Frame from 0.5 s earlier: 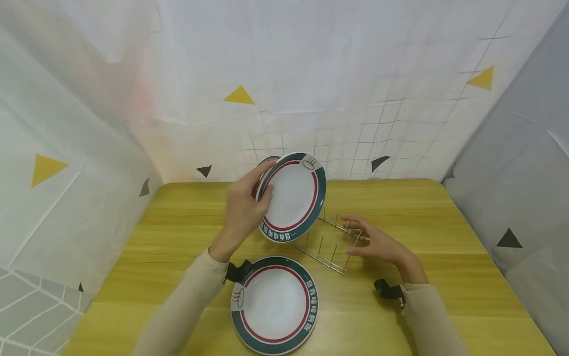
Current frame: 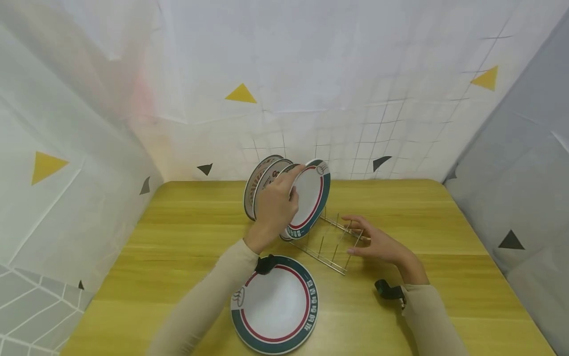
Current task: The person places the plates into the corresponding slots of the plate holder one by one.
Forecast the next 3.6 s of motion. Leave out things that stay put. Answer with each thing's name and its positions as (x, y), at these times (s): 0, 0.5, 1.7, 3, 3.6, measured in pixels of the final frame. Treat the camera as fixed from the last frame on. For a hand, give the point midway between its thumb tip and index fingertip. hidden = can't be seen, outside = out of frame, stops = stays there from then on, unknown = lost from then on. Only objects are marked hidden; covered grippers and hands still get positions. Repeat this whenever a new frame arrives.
white plate with teal and red rim: (307, 200) (311, 211) stops
white plate with teal and red rim: (275, 304) (275, 304) (275, 304) (275, 304) (267, 295)
left hand: (305, 177) (313, 190) (305, 201) (251, 287) (247, 271)

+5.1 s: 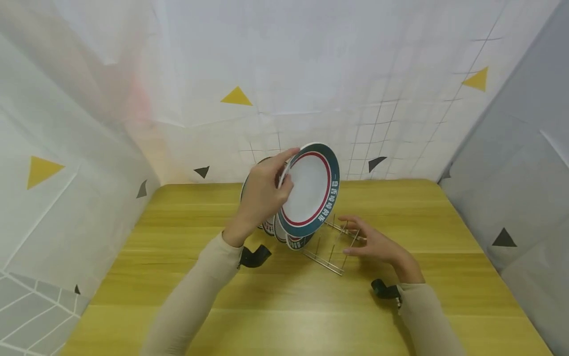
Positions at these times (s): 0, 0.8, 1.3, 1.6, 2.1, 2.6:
white plate with teal and red rim: (297, 238) (297, 238) (297, 238) (297, 238) (297, 238) (301, 214)

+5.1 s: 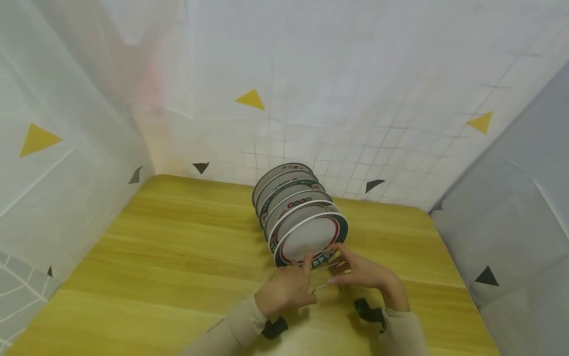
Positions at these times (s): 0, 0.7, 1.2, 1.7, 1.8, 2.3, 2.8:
white plate with teal and red rim: (310, 240) (307, 245) (304, 245) (300, 247) (299, 247) (297, 248) (294, 248)
wire plate rack holding plates: (302, 242) (301, 246) (299, 246) (296, 248) stops
left hand: (318, 276) (308, 285) (301, 286) (294, 288) (292, 288) (289, 292) (281, 294)
right hand: (333, 264) (330, 273) (323, 271) (316, 276) (315, 278) (312, 284) (308, 285)

